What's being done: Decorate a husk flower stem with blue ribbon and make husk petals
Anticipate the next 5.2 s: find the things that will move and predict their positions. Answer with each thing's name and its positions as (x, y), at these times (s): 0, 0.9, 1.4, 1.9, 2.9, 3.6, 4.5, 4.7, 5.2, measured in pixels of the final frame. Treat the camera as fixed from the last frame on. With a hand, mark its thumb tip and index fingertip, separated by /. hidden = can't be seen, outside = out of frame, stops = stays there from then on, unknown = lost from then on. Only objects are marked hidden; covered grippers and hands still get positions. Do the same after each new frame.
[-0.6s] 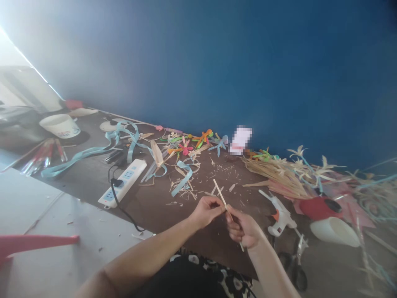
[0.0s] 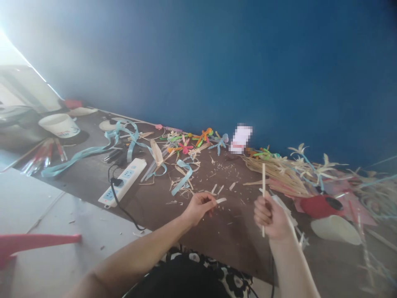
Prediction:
long wooden stick: (264, 200) (231, 201) (228, 202) (241, 205) (238, 195) (234, 199) (260, 197) (242, 199) (228, 209)
small husk petal: (220, 200) (228, 207) (227, 203) (229, 204) (241, 188) stops
small husk petal: hidden hidden hidden hidden hidden (225, 198) (224, 191) (231, 194) (223, 214)
left hand: (220, 201)/(218, 205) (228, 211)/(229, 199) (226, 207)/(223, 207) (227, 206)/(223, 208) (215, 189)/(214, 188) (223, 203)/(222, 205) (223, 197)/(219, 201) (231, 199)/(227, 203) (225, 219)/(221, 216)
right hand: (258, 193)/(257, 205) (228, 215)/(230, 216) (233, 203)/(231, 216) (243, 198)/(242, 214) (232, 198)/(230, 197) (231, 200)/(228, 204) (263, 192)/(257, 200) (233, 198)/(230, 198) (228, 220)/(228, 223)

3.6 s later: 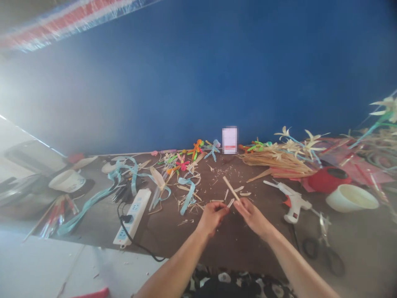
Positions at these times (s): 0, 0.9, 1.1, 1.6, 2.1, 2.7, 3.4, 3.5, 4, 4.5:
long wooden stick: (239, 201) (260, 192) (244, 199) (236, 214) (228, 212) (247, 212) (257, 198) (258, 196) (246, 206) (249, 207)
small husk petal: (230, 204) (226, 197) (232, 198) (233, 220) (231, 209) (231, 209) (242, 196) (243, 194) hidden hidden
small husk petal: hidden hidden hidden hidden hidden hidden (219, 201) (220, 202) (230, 209) (232, 207)
left hand: (230, 208)/(230, 211) (226, 203)/(225, 208) (233, 203)/(232, 208) (234, 225)/(231, 223) (227, 213)/(225, 215) (225, 213)/(222, 216) (215, 202)/(216, 198) (215, 202)/(216, 202) (232, 213)/(234, 215) (229, 211)/(231, 217)
right hand: (236, 203)/(236, 208) (261, 186)/(259, 196) (235, 201)/(234, 202) (239, 225)/(240, 228) (229, 214)/(229, 227) (242, 206)/(241, 208) unknown

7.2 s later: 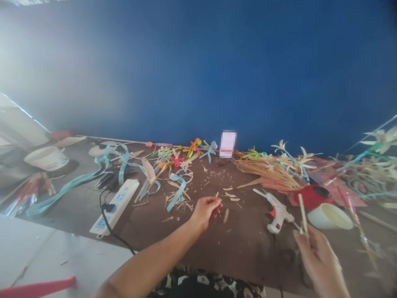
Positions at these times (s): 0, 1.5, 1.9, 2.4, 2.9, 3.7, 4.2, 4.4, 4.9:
long wooden stick: (306, 232) (298, 221) stops
left hand: (221, 201)/(222, 203) (213, 226)/(218, 220) (223, 243)/(220, 210) (224, 215)/(224, 191) (218, 209)/(221, 190) (207, 266)/(209, 220) (196, 269)/(211, 257) (187, 275)/(202, 259) (171, 278)/(176, 226)
right hand: (296, 233)/(301, 226) (240, 228)/(238, 216) (242, 227)/(240, 214) (226, 207)/(229, 195) (222, 199)/(218, 190) (223, 231)/(217, 213) (208, 200)/(209, 200) (208, 193)/(208, 192) (229, 206)/(229, 204)

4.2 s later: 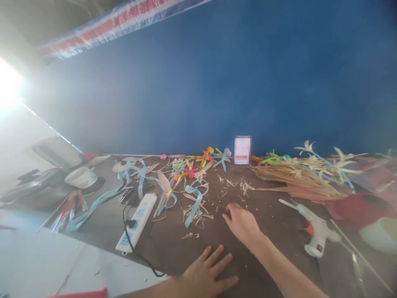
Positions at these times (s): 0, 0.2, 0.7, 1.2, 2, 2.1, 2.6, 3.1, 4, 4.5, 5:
long thin husk strip: hidden hidden hidden hidden hidden hidden hidden hidden (226, 199) (250, 219) (248, 222)
left hand: (223, 294)/(239, 282) outside/(229, 284) outside/(197, 243) (230, 269)/(230, 222) (255, 270)/(262, 237) (252, 260)/(256, 227) (257, 276)/(249, 234) (191, 182)/(192, 180) (225, 204)/(227, 207) (248, 243)/(250, 243) (246, 244)/(248, 248)
right hand: (228, 213)/(229, 213) (227, 205)/(227, 204) (253, 220)/(252, 217) (244, 222)/(239, 223) (353, 228)/(348, 226) (344, 231)/(338, 228) (257, 249)/(252, 247) (255, 250)/(252, 248) (252, 230)/(247, 224) (250, 225)/(247, 229) (247, 226)/(247, 231)

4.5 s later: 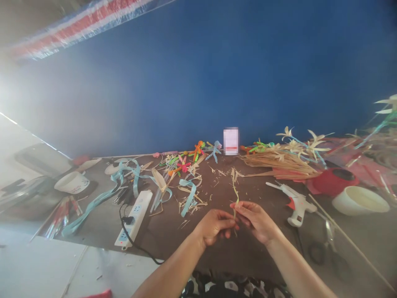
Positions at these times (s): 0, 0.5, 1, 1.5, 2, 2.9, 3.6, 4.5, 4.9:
long thin husk strip: (237, 201) (236, 204) (236, 200) (242, 193) (235, 197) (233, 201) (233, 207) (231, 205) (234, 202)
left hand: (235, 222)/(238, 222) (234, 222)/(237, 226) (233, 227)/(236, 229) (230, 231)/(231, 235) (234, 218)/(237, 218) (231, 214)/(237, 217) (233, 216)/(235, 221) (233, 217)/(235, 224) (235, 223)/(235, 226)
right hand: (237, 206)/(235, 210) (235, 206)/(235, 211) (235, 203)/(234, 207) (240, 192)/(239, 196) (234, 197)/(233, 202) (233, 201)/(233, 207) (235, 211)/(231, 214) (234, 212)/(228, 213) (234, 208)/(238, 214)

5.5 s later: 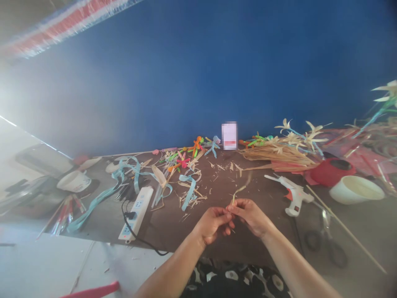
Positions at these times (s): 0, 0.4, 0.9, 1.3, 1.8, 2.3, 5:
long thin husk strip: (234, 197) (237, 194) (232, 194) (237, 189) (237, 192) (244, 197) (223, 188)
black-handled scissors: (326, 237) (326, 237) (326, 237) (326, 237) (326, 237) (326, 237) (280, 246)
left hand: (232, 215)/(233, 218) (235, 219)/(235, 223) (232, 215)/(232, 218) (230, 219)/(231, 223) (227, 214)/(228, 212) (243, 209)/(244, 210) (223, 191)/(224, 193)
right hand: (230, 207)/(232, 213) (230, 200)/(241, 208) (231, 205)/(233, 209) (233, 200)/(238, 207) (234, 198)/(231, 202) (244, 203)/(238, 203) (268, 244)/(274, 243)

